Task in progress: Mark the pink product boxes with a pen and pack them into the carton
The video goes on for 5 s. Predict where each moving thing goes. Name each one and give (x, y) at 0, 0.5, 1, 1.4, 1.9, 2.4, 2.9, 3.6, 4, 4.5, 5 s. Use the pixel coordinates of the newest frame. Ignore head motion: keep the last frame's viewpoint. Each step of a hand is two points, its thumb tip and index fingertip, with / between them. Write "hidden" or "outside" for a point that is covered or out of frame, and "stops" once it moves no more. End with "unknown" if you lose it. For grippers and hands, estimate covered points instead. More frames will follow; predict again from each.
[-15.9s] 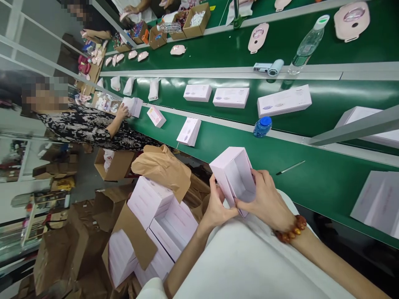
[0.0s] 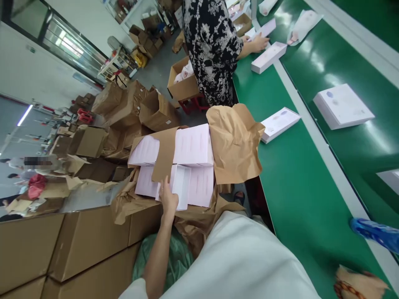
pink product box: (180, 186) (250, 207) (269, 231) (275, 229) (274, 220) (276, 217) (279, 218) (299, 228) (285, 224) (284, 232) (292, 236)
left hand: (171, 197)/(166, 178) (241, 219)/(230, 190) (283, 292)/(288, 235) (280, 298)/(290, 233) (265, 249)/(266, 205) (272, 258)/(262, 193) (266, 257)/(263, 190) (272, 252)/(280, 218) (269, 245)/(273, 219) (268, 246)/(274, 225) (264, 237)/(271, 217)

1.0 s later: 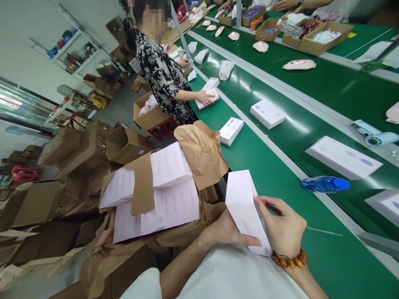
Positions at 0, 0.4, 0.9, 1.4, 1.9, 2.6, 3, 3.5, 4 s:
pink product box: (247, 211) (250, 207) (248, 201) (249, 198) (252, 198) (264, 198) (256, 201) (258, 207) (264, 208)
left hand: (267, 253)/(261, 208) (268, 261)/(262, 206) (248, 227)/(241, 193) (255, 233)/(236, 184) (253, 236)/(235, 182) (252, 225)/(252, 198) (249, 221)/(249, 202) (249, 224)/(252, 207) (246, 219)/(248, 202)
right hand: (258, 197)/(257, 202) (262, 195)/(262, 201) (252, 210)/(257, 198) (248, 212)/(263, 199) (248, 213)/(266, 199) (261, 221)/(279, 204) (245, 219)/(273, 200) (257, 226)/(276, 209) (269, 229)/(288, 211)

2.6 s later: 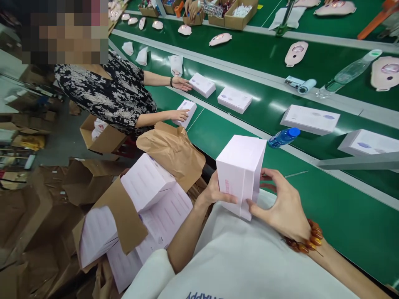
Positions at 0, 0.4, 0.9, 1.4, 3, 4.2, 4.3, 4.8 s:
pink product box: (241, 174) (237, 179) (241, 185) (245, 183) (261, 195) (268, 200) stops
clear ballpoint pen: (294, 174) (294, 174) (294, 174) (294, 174) hidden (335, 211) (333, 210) (332, 209)
left hand: (239, 205)/(233, 178) (236, 203)/(232, 183) (237, 204)/(235, 186) (234, 201)/(232, 183) (232, 192)/(242, 183) (258, 212)/(264, 189) stops
right hand: (246, 196)/(254, 174) (233, 201)/(249, 172) (245, 202)/(255, 178) (255, 201)/(264, 175) unknown

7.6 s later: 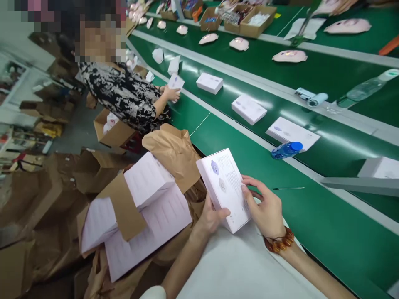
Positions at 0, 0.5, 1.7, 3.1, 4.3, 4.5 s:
pink product box: (224, 189) (231, 182) (239, 182) hidden (262, 227) (261, 225)
clear ballpoint pen: (289, 189) (289, 189) (289, 189) (285, 189) (343, 237) (343, 236)
left hand: (232, 214)/(221, 185) (242, 216)/(224, 183) (221, 196)/(230, 172) unknown
right hand: (243, 187)/(239, 184) (261, 179)/(253, 181) (250, 214)/(267, 183) (290, 181)/(298, 193) (262, 209)/(290, 241) (260, 207)/(286, 236)

